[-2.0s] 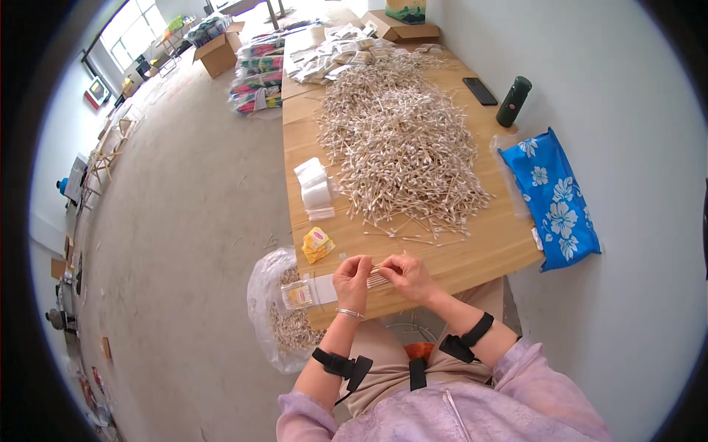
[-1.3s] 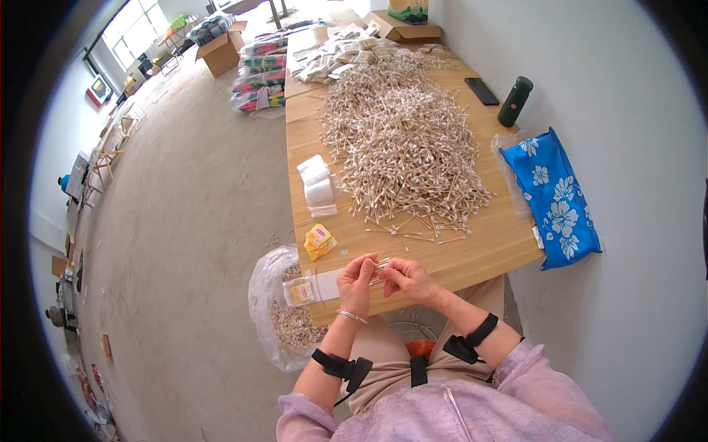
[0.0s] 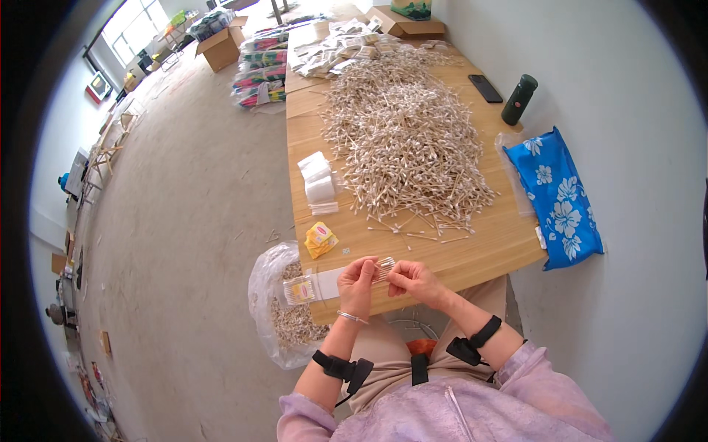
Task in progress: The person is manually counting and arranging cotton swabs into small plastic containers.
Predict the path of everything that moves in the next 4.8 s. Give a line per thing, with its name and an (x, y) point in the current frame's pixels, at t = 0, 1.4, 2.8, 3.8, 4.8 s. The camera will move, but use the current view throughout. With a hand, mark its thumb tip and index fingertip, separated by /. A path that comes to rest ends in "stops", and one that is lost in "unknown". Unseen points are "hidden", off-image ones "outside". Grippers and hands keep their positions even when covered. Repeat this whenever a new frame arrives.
left hand: (371, 262)/(374, 259) (365, 250)/(364, 250) (351, 265)/(347, 250) unknown
right hand: (389, 273)/(390, 281) (404, 253)/(409, 247) (378, 282)/(381, 252) (389, 261)/(390, 236) (386, 261)/(387, 258)

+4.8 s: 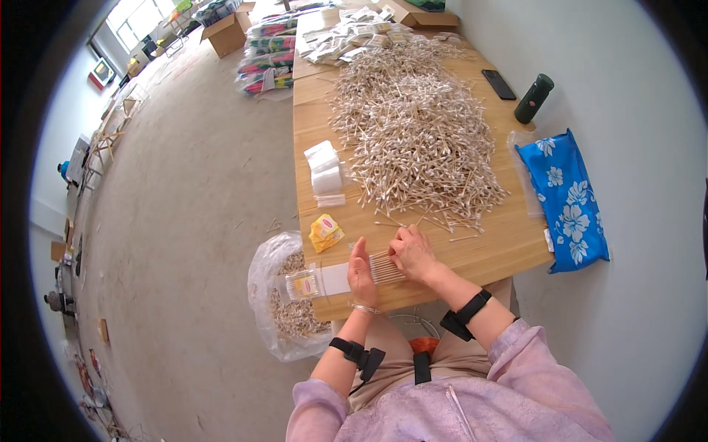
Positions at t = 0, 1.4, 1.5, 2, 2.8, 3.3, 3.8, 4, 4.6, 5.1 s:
left hand: (353, 257)/(359, 240) (271, 304)/(256, 303) (291, 293)/(276, 286) (348, 256)/(350, 240) (359, 263)/(358, 245) (393, 306)/(383, 279) (395, 303)/(381, 273) (394, 303)/(382, 272) (393, 295)/(380, 268) (392, 290)/(381, 264)
right hand: (393, 256)/(394, 254) (389, 240)/(389, 239) (391, 246)/(389, 245) (397, 249)/(394, 232) (379, 291)/(389, 249) stops

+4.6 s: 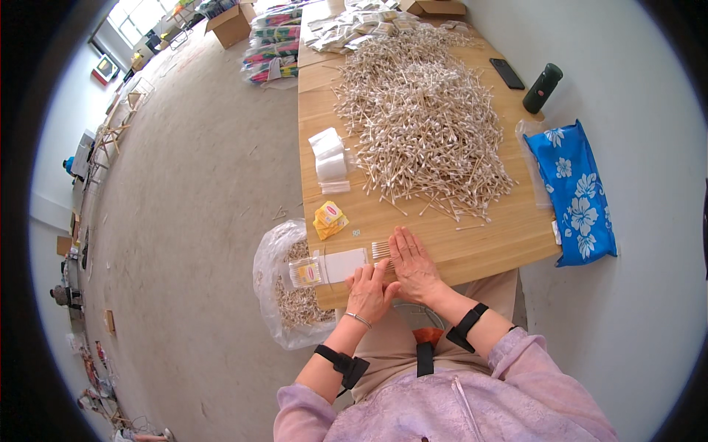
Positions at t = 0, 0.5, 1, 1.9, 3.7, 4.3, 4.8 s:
bunch of cotton swabs: (383, 252) (383, 252) (384, 254) (385, 257) hidden hidden (329, 269)
left hand: (397, 284)/(385, 257) (397, 279)/(385, 252) (387, 274)/(383, 249) (375, 261)/(362, 241) (297, 262)/(299, 260) (298, 260)/(307, 270) (293, 259)/(304, 260)

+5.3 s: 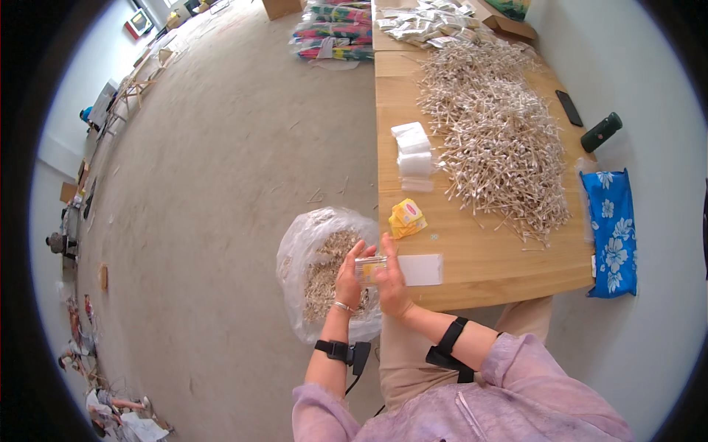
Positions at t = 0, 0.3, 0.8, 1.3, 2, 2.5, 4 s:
left hand: (347, 252)/(362, 242) (346, 256)/(356, 248) (372, 257)/(356, 237) (444, 261)/(445, 236) (443, 259)/(443, 253) (441, 262)/(436, 233) (454, 268)/(451, 259)
right hand: (378, 269)/(387, 238) (378, 258)/(379, 229) (464, 220)/(469, 199) (492, 237)/(502, 213) (465, 236)/(464, 227) (456, 244)/(457, 239) (456, 268)/(456, 265)

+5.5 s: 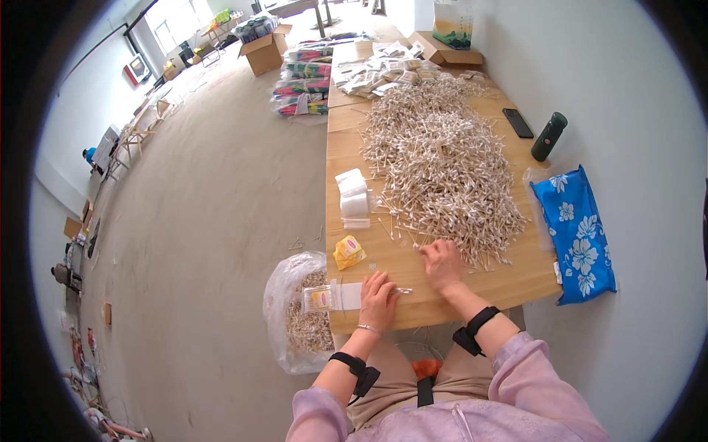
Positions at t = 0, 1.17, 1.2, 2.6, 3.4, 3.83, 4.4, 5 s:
left hand: (396, 295)/(393, 283) (396, 296)/(383, 273) (396, 295)/(382, 272) (395, 295)/(390, 282) (396, 296)/(370, 269) unknown
right hand: (425, 258)/(423, 250) (404, 266)/(402, 266) (403, 271)/(401, 271) (415, 276)/(419, 269) (400, 275)/(398, 272) (405, 278)/(406, 274) (391, 291)/(390, 287) (401, 292)/(401, 277)

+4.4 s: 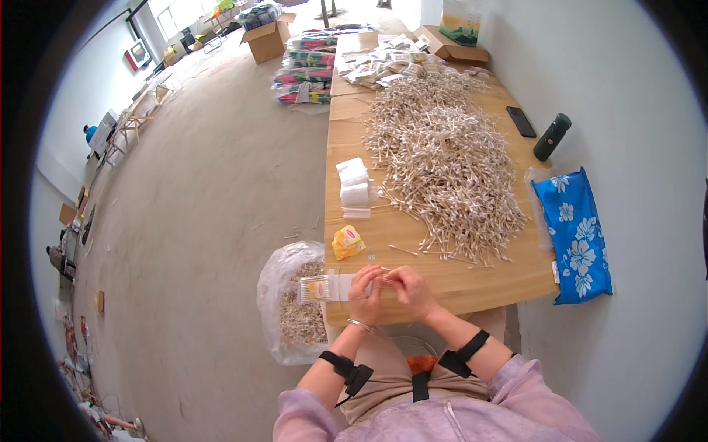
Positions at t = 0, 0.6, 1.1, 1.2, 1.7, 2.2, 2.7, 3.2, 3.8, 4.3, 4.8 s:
bunch of cotton swabs: (386, 278) (388, 278) (400, 278) (402, 276) (381, 280) (388, 279) (394, 279) (385, 281) stops
left hand: (380, 280)/(377, 270) (301, 313)/(291, 306) (400, 297)/(390, 266) (402, 295)/(391, 264) (360, 293)/(351, 274) unknown
right hand: (391, 282)/(389, 278) (401, 283)/(401, 268) (414, 309)/(420, 285) (416, 312)/(421, 286) (380, 313)/(389, 275) (386, 310)/(391, 273) (405, 282)/(410, 251) (398, 281)/(395, 269) (393, 278)/(395, 274) (389, 287)/(393, 284) (386, 300)/(387, 300)

